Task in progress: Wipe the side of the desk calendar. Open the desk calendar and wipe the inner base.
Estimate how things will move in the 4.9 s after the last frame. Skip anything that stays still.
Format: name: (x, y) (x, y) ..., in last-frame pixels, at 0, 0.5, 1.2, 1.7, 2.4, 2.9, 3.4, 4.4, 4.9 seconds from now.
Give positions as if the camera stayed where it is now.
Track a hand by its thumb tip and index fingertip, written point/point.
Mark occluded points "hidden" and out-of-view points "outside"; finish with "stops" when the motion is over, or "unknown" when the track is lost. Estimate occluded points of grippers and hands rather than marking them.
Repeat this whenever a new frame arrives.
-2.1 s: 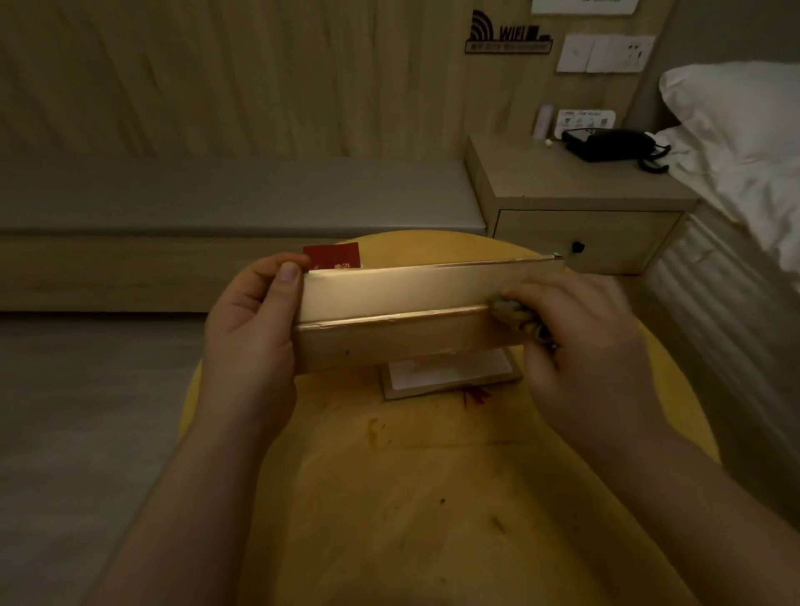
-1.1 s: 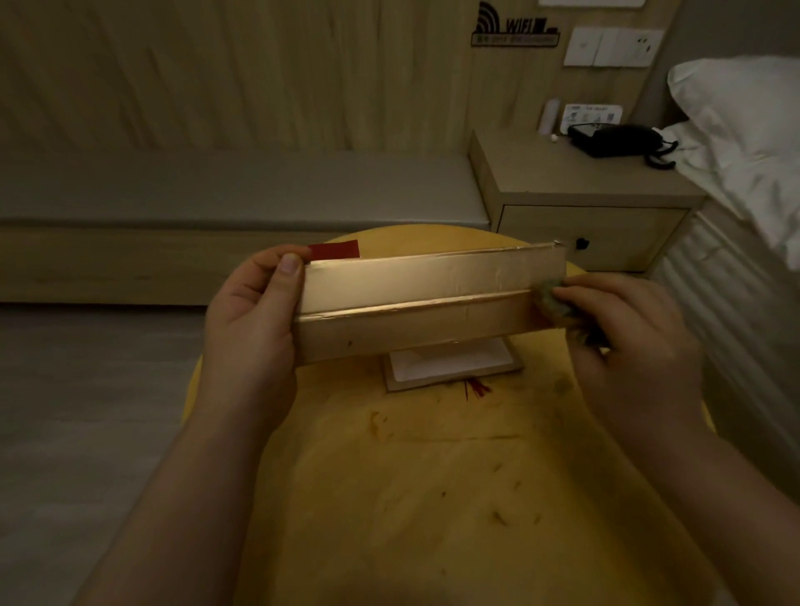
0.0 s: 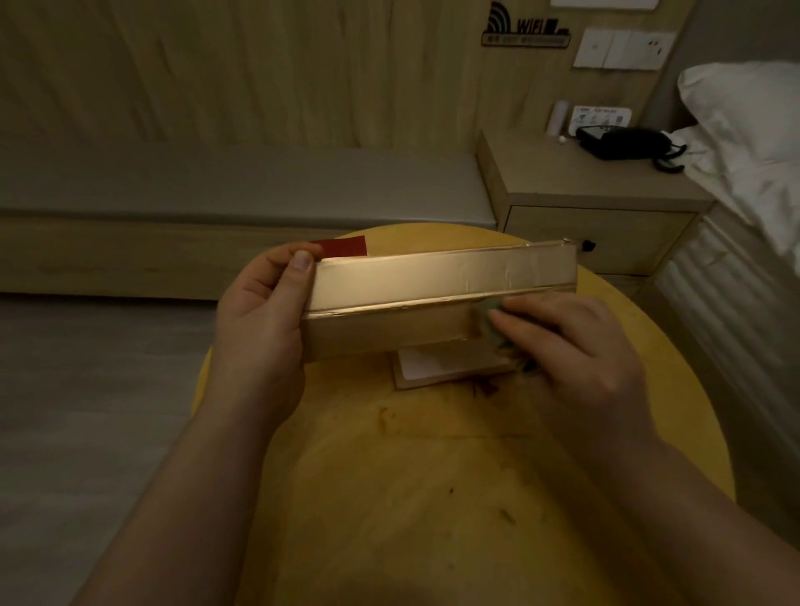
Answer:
red and gold desk calendar: (440, 304) (438, 303) (438, 305) (439, 313) (458, 253) (469, 236) (482, 253) (489, 171) (485, 198)
green and tan cleaning cloth: (498, 325) (462, 347) (515, 330) (612, 295) (643, 322) (657, 318) (677, 230) (626, 255) (634, 250)
left hand: (300, 256)/(322, 254) (297, 255)/(319, 248) (296, 253)/(314, 246) (294, 263)/(313, 251) (311, 261)/(317, 245) (320, 245)/(338, 241) (345, 261)/(359, 259) (559, 323)/(467, 228) (448, 265)/(465, 229)
right hand: (530, 328)/(513, 303) (483, 349)/(474, 322) (539, 337)/(526, 313) (582, 235)/(576, 270) (590, 295)/(567, 289) (616, 282)/(607, 264) (636, 175)/(614, 170) (635, 140)/(636, 165) (644, 163)/(609, 183)

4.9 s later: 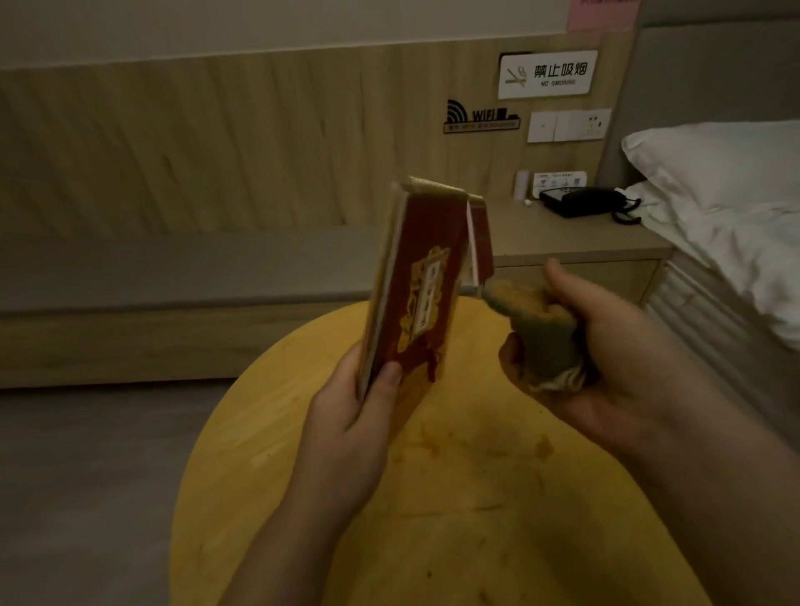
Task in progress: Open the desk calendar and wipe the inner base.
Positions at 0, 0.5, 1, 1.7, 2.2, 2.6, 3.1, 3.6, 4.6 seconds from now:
red and gold desk calendar: (419, 300) (407, 319) (405, 341) (411, 344) (409, 334) (422, 339) (400, 336) (408, 337) (401, 338)
green and tan cleaning cloth: (542, 337) (554, 264) (489, 353) (493, 339) (516, 384) (364, 420) (448, 404) (452, 421) (531, 399)
left hand: (393, 359)/(405, 327) (290, 338)/(325, 321) (294, 348)/(326, 336) (332, 376)/(343, 349) (311, 357)/(340, 340) (316, 346)/(365, 349) (292, 348)/(336, 341) (301, 347)/(344, 342) (290, 349)/(331, 344)
right hand: (540, 265)/(511, 286) (579, 270)/(562, 241) (523, 396)/(493, 378) (528, 366)/(495, 345) (553, 423)/(515, 394) (383, 459)/(350, 438) (475, 448)/(442, 415) (478, 461)/(446, 431) (559, 444)/(527, 411)

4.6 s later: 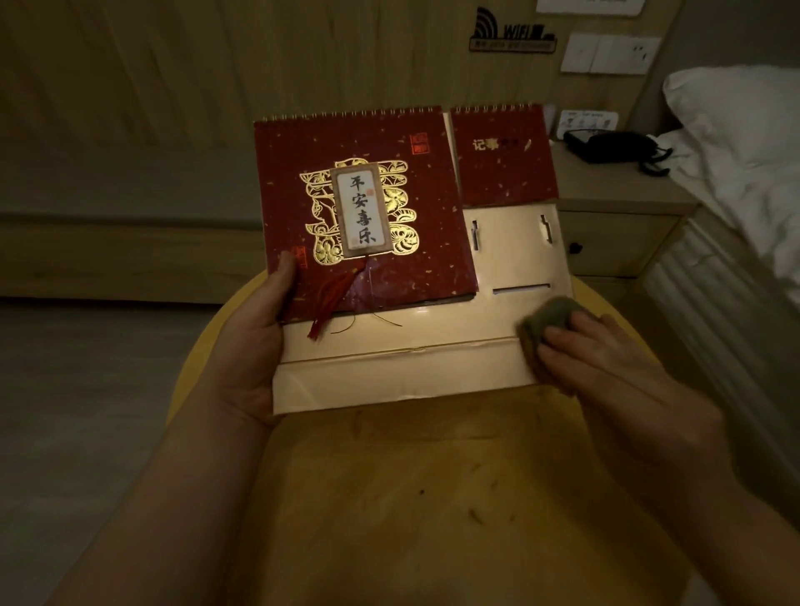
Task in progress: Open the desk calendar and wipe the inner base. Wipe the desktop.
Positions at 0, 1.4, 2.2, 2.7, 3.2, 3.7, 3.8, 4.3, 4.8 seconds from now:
red and gold desk calendar: (415, 256) (442, 271) (499, 259) (591, 191) (558, 235) (547, 242) stops
green and tan cleaning cloth: (548, 332) (639, 337) (672, 360) (740, 316) (656, 317) (643, 327) (640, 327) (643, 398) (589, 397)
left hand: (292, 257)/(338, 256) (320, 265)/(368, 266) (365, 254)/(330, 234) (443, 183)/(439, 170) (464, 227)/(468, 209) (446, 236)/(446, 211) (442, 236)/(442, 212) (540, 336)/(554, 315) (637, 412)/(580, 360)
right hand: (570, 380)/(542, 344) (615, 272)/(600, 305) (628, 271)/(624, 288) (715, 242)/(736, 243) (633, 279)/(640, 276) (623, 284)/(628, 288) (618, 285)/(624, 289) (636, 344)/(611, 353) (604, 381)/(603, 348)

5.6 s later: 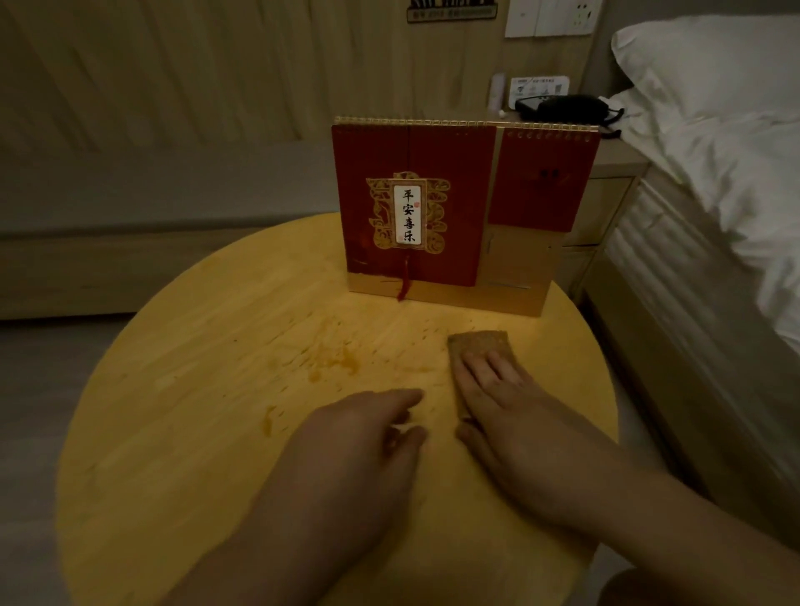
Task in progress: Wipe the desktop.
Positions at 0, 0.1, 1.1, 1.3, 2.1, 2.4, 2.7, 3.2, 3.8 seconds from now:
green and tan cleaning cloth: (480, 362) (476, 357) (335, 319) (348, 360) (265, 367) (273, 440) (248, 347) (252, 363) (136, 360)
left hand: (428, 422)/(434, 378) (327, 441)/(340, 399) (224, 496)/(199, 411) (228, 494)/(202, 410) (228, 495)/(199, 406) (240, 535)/(199, 414) (242, 524)/(201, 415) (210, 346)/(209, 359) (114, 334)/(114, 328)
right hand: (455, 419)/(446, 351) (457, 416)/(448, 349) (318, 351)/(329, 300) (336, 403)/(334, 341) (248, 412)/(247, 347) (263, 499)/(252, 426) (225, 381)/(232, 330) (250, 333)/(281, 332) (149, 338)/(162, 331)

